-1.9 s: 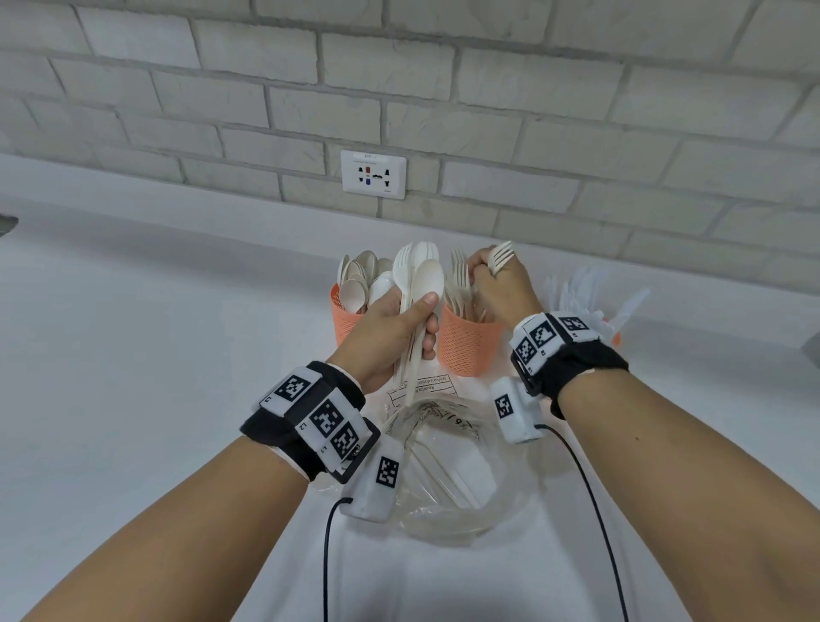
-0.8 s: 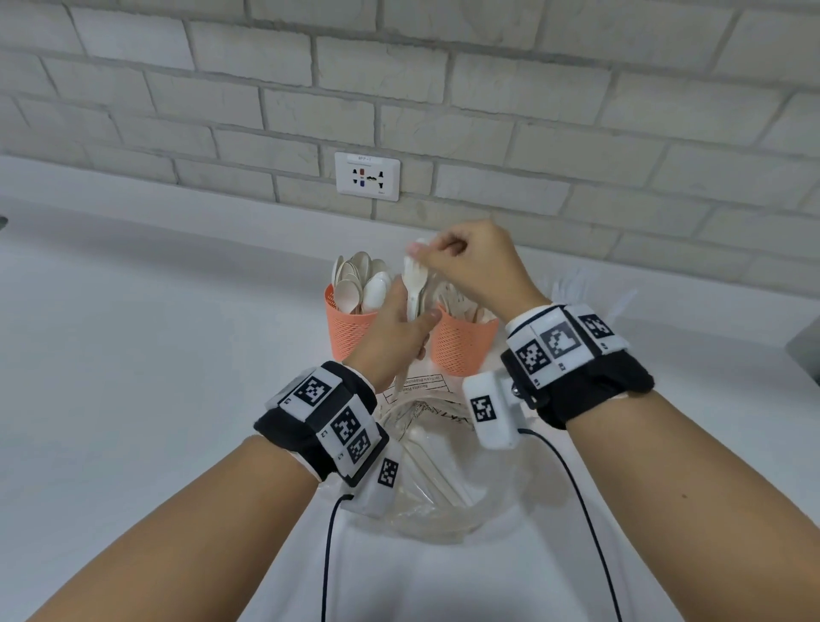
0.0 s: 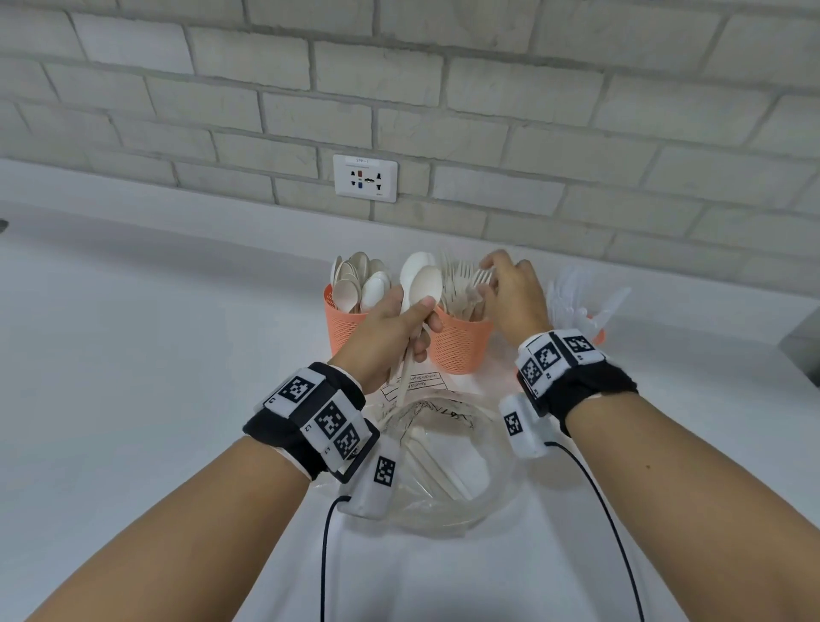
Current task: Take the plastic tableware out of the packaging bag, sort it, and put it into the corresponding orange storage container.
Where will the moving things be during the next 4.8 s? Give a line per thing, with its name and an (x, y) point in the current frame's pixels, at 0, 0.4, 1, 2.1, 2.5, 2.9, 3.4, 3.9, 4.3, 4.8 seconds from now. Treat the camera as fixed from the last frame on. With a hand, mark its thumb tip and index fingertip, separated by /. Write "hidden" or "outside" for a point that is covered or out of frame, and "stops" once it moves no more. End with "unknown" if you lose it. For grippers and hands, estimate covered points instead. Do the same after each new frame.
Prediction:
clear plastic packaging bag: (442, 455) (442, 455) (442, 455) (442, 455) (412, 462) (428, 437) (420, 449) (430, 458) (444, 461) (440, 464)
bunch of white plastic spoons: (415, 310) (408, 303) (413, 278) (352, 291) hidden hidden hidden hidden hidden hidden
left hand: (432, 298)/(433, 300) (433, 287)/(435, 289) (427, 314)/(401, 255) (385, 323)/(324, 259) (379, 375)/(371, 377) (371, 483)/(382, 412) (363, 471)/(347, 482) (358, 482)/(386, 477) (370, 497)/(405, 436) (394, 488)/(410, 418)
right hand: (487, 283)/(485, 262) (411, 272)/(424, 280) (418, 243)/(417, 236) (350, 282)/(357, 248) (411, 406)/(422, 424) (423, 488)/(447, 491) (417, 475)/(442, 495) (439, 452)/(437, 456) (404, 506)/(407, 510) (394, 481)/(407, 501)

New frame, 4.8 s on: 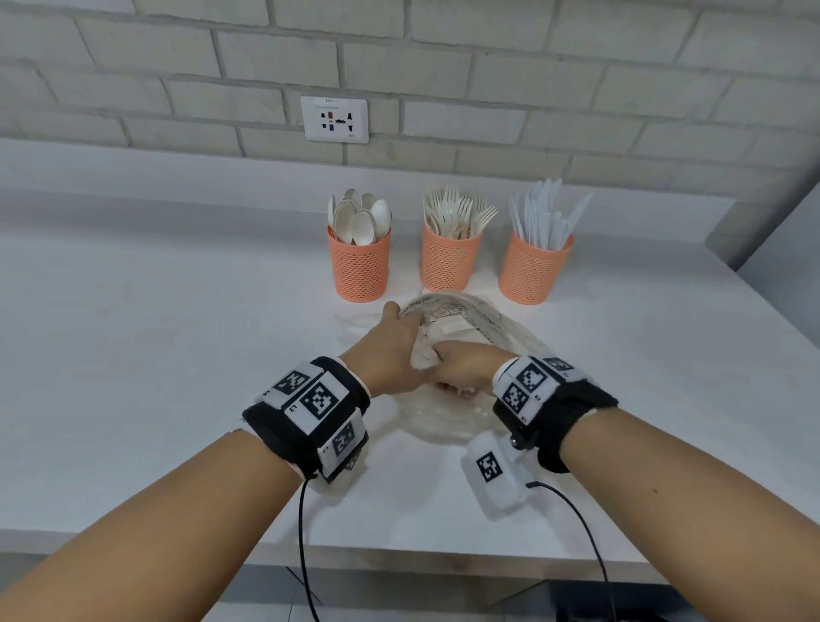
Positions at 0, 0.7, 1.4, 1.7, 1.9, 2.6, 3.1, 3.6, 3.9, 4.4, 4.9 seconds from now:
white plastic knife: hidden (466, 270) (440, 242) (486, 231) (488, 234) (620, 165) (566, 207) hidden hidden hidden hidden
white plastic fork: hidden (507, 270) (461, 269) (469, 272) (475, 273) (492, 279) (506, 259) (513, 225) (494, 254) (470, 266) (494, 139)
white plastic fork: hidden hidden hidden hidden hidden hidden (494, 265) (469, 261) (477, 253) (466, 263) (498, 135)
white plastic spoon: hidden (498, 272) (457, 269) (475, 271) (480, 267) (496, 271) (500, 256) (470, 253) (468, 260) (449, 261) (409, 229)
left hand: (423, 376)/(425, 321) (424, 340)/(400, 345) (462, 245)/(479, 260) (501, 256)/(497, 248) (514, 264)/(506, 252) (511, 239)/(523, 248) (512, 227)/(527, 243) (485, 224)/(494, 237) (488, 244)/(495, 231) (477, 252)/(482, 249) (420, 205)/(427, 220)
right hand: (419, 375)/(433, 387) (512, 292)/(512, 310) (473, 300)/(478, 311) (482, 216)/(486, 220) (510, 211)/(504, 215) (648, 126)/(638, 135) (582, 194)/(570, 173) (521, 179)/(532, 192) (498, 204)/(512, 221) (460, 218)/(465, 234) (532, 94)/(519, 89)

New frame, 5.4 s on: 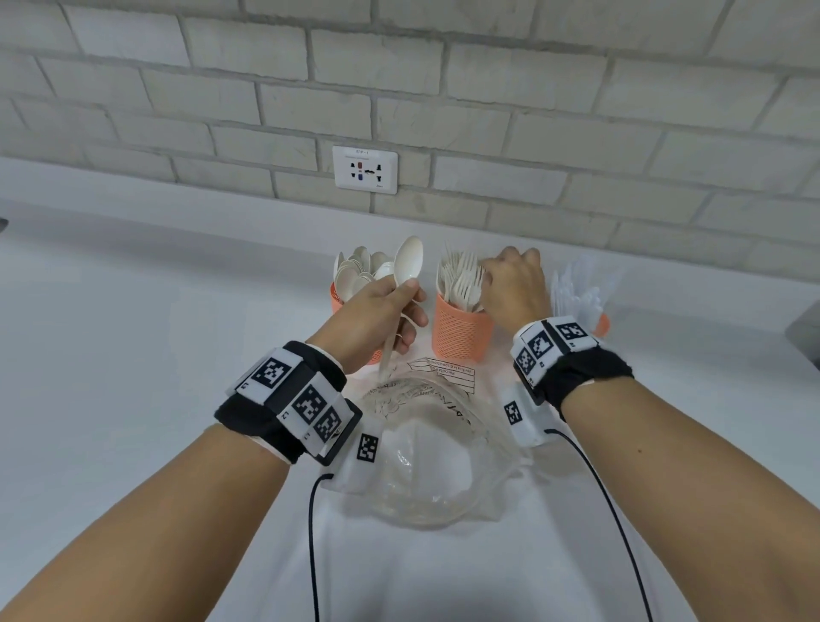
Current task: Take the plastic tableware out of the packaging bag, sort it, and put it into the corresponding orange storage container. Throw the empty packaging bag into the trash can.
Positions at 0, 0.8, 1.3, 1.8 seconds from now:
white plastic spoon: (397, 308) (388, 241) hidden hidden
left hand: (415, 277)/(422, 299) (381, 318)/(327, 250) (378, 323)/(332, 264) (388, 517)/(398, 379)
right hand: (497, 274)/(484, 262) (418, 204)/(397, 179) (370, 255)/(372, 226) (408, 475)/(431, 374)

